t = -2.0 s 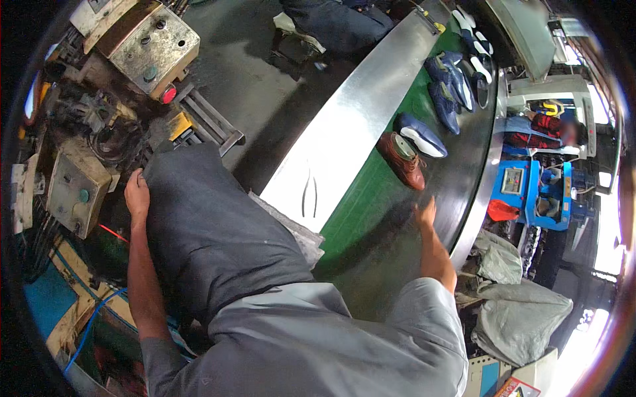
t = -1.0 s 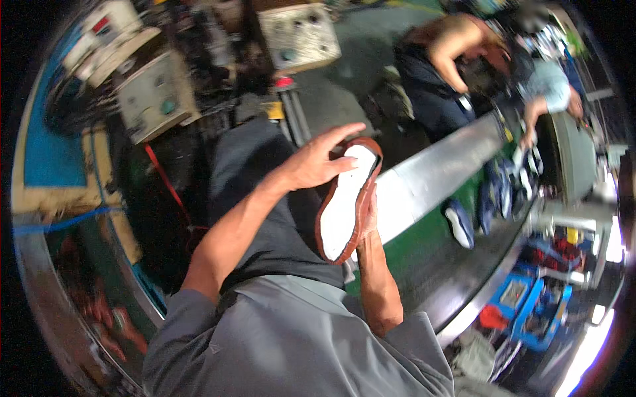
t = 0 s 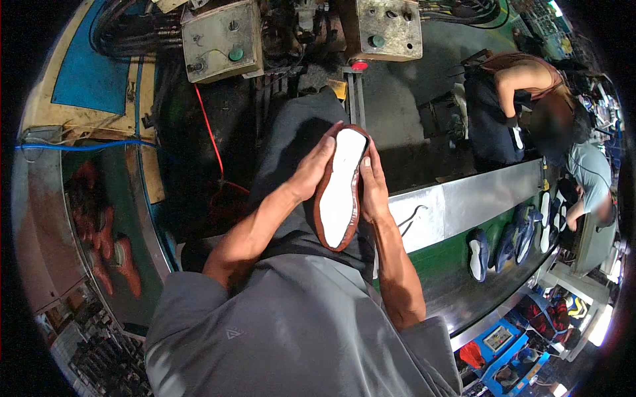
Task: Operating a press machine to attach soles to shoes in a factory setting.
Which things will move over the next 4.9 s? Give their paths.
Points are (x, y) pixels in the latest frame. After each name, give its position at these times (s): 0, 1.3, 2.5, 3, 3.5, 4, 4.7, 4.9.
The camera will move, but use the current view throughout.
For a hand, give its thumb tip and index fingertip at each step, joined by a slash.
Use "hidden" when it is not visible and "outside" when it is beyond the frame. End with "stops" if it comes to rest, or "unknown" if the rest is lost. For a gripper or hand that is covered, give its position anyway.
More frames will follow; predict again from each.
brown leather shoe with white insole: (341, 189) (338, 155) outside outside outside outside stops
brown leather shoe with white insole: outside outside (244, 72) (273, 129) (279, 127) (291, 92) (288, 122) (281, 136)
left hand: (329, 135)/(344, 126) (322, 115)/(323, 111) (229, 84)/(240, 67) (264, 130)/(264, 118) (270, 132)/(265, 120) (282, 110)/(273, 93) (281, 131)/(277, 103) (289, 159)/(260, 117)
right hand: (365, 156)/(364, 137) (343, 216)/(328, 187) (313, 6)/outside (304, 14)/outside outside outside (308, 67)/(306, 57) (293, 91)/(300, 70)

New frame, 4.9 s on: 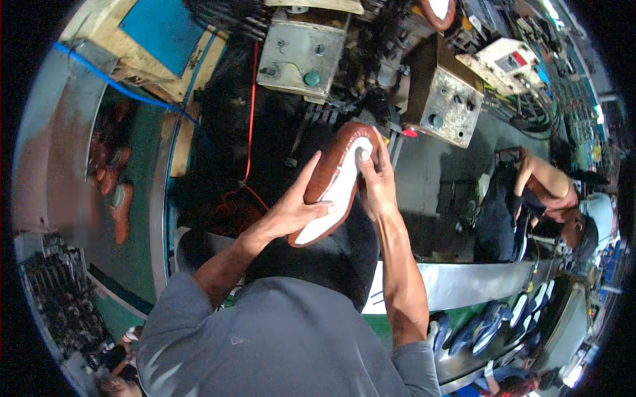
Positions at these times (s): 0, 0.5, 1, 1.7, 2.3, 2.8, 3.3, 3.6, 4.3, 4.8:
brown leather shoe with white insole: (438, 11) (438, 11) (438, 11) (438, 11) (438, 11) (438, 11) (438, 11) (438, 11) (426, 52) (323, 82)
brown leather shoe with white insole: (333, 186) (197, 192) (111, 254) hidden hidden hidden hidden hidden hidden hidden
navy blue shoe with white insole: (438, 332) (438, 332) (438, 332) (438, 332) (425, 324) (413, 319) (380, 245) (376, 232) (475, 178) (433, 24)
left hand: (330, 208)/(318, 156) (200, 203)/(174, 180) (136, 252)/(137, 239) (243, 128)/(246, 123) (337, 177)/(345, 178) (415, 255)/(427, 247) (382, 180)/(378, 178) (370, 177)/(372, 174) (411, 29)/(402, 25) (302, 121)/(315, 89)
right hand: (359, 151)/(369, 129) (361, 178)/(364, 166) (373, 189)/(371, 184) (416, 272)/(420, 267) (411, 338)/(432, 334) (400, 314)/(407, 314) (352, 267)/(386, 239) (352, 270)/(351, 244) (420, 232)/(441, 202) (405, 75)/(415, 39)

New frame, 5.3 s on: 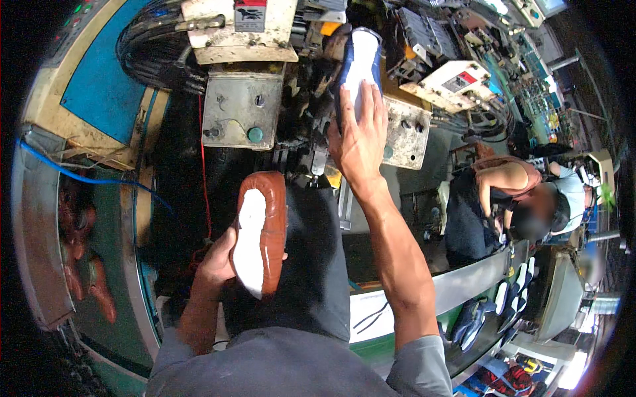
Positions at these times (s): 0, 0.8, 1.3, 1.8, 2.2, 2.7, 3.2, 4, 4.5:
brown leather shoe with white insole: (258, 233) (303, 220) (305, 255) (312, 264) (315, 272) (307, 268) stops
navy blue shoe with white insole: (360, 77) (362, 25) hidden hidden hidden hidden hidden hidden hidden
metal lasting pliers: (371, 317) (371, 317) (371, 317) (380, 312) (367, 281) (352, 233) (329, 227) (341, 226) (323, 225)
left hand: (231, 230)/(266, 213) (291, 219)/(292, 205) (308, 245)/(296, 221) (310, 223)/(305, 220) (305, 254)/(299, 229) (302, 273)/(289, 240) (306, 269)/(297, 237) (303, 270)/(295, 239) (310, 275)/(292, 238)
right hand: (339, 123)/(348, 85) (353, 43)/(359, 16) (381, 241)/(391, 225) (373, 309)/(381, 312) (370, 280)/(358, 280) (339, 247)/(337, 256) (338, 237)/(342, 229) (346, 241)/(353, 234) (338, 231)/(341, 220)

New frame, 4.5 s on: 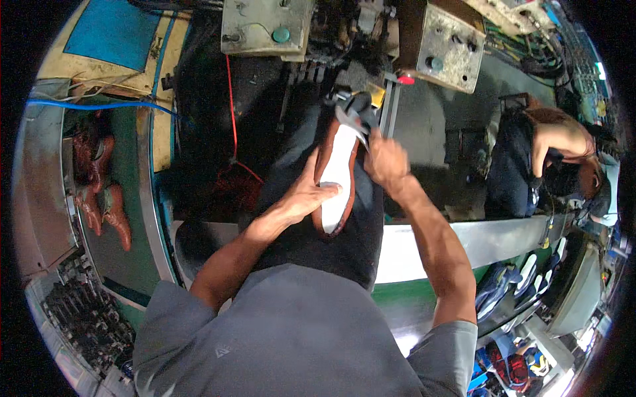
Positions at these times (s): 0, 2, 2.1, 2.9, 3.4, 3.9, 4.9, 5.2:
navy blue shoe with white insole: hidden outside outside (344, 160) (335, 164) (328, 165) (362, 207) (360, 219)
metal lasting pliers: (360, 127) (349, 159) (354, 158) (411, 154) (411, 126) (364, 119) (417, 235) (430, 275)
left hand: (340, 191)/(323, 146) outside outside (352, 170)/(342, 123) (336, 190)/(322, 141) (328, 184)/(317, 141) (332, 225)/(368, 220) (340, 244)/(367, 229)
right hand: (377, 141)/(382, 130) (350, 179)/(363, 169) (351, 178)/(365, 168) (410, 173)/(420, 168) (392, 135)/(404, 128) (384, 141)/(386, 130) (415, 218)/(428, 206) (408, 190)/(422, 161)

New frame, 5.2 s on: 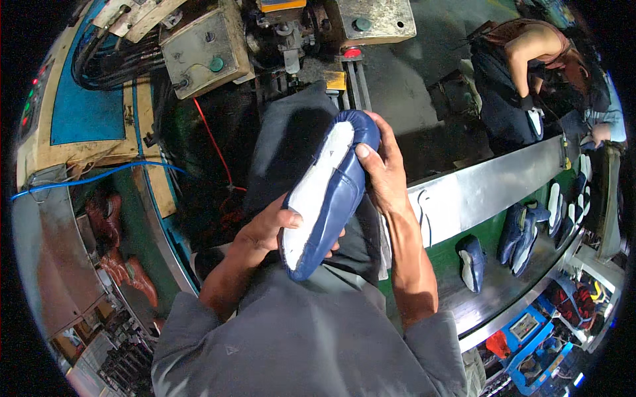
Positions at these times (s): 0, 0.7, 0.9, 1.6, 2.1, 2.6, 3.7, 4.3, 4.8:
navy blue shoe with white insole: (326, 194) (319, 179) (322, 173) (326, 169) (329, 166) (327, 164) (326, 160) stops
metal lasting pliers: (424, 213) (424, 213) (424, 213) (425, 216) (316, 196) (302, 186) (308, 178) (301, 177) (302, 190)
left hand: (299, 221)/(338, 202) (280, 166)/(267, 119) (284, 173)/(293, 155) (284, 174)/(291, 152) (291, 182)/(294, 148) (290, 180)/(295, 145) (294, 185)/(295, 142) (297, 187)/(292, 137) (294, 185)/(291, 144)
right hand: (354, 147)/(366, 115) (314, 192)/(311, 129) (337, 151)/(340, 126) (425, 227)/(432, 221) (328, 214)/(327, 212) (313, 200)/(323, 213) (329, 198)/(334, 191) (315, 202)/(320, 201) (307, 207)/(307, 213)

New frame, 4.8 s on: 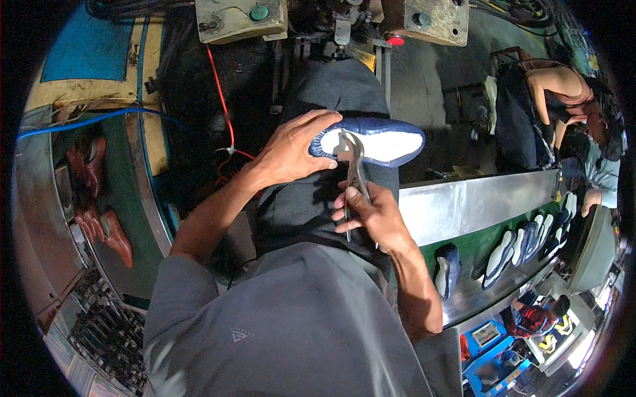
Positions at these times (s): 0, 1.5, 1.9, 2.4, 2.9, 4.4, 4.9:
navy blue shoe with white insole: (367, 143) (367, 146) (367, 146) (363, 145) (366, 145) (347, 154) (221, 139)
metal lasting pliers: (354, 174) (407, 178) (367, 162) (373, 152) (358, 153) (453, 133) (395, 142)
left hand: (330, 163)/(338, 119) (325, 174)/(340, 146) (328, 169)/(333, 117) (328, 169)/(329, 115) (329, 169)/(331, 117) (347, 182)/(323, 131) (223, 160)/(207, 131)
right hand: (343, 191)/(337, 195) (375, 175)/(370, 177) (357, 176)/(359, 178) (359, 171)/(361, 181) (352, 169)/(359, 177) (408, 139)/(418, 127) (397, 148)/(398, 138)

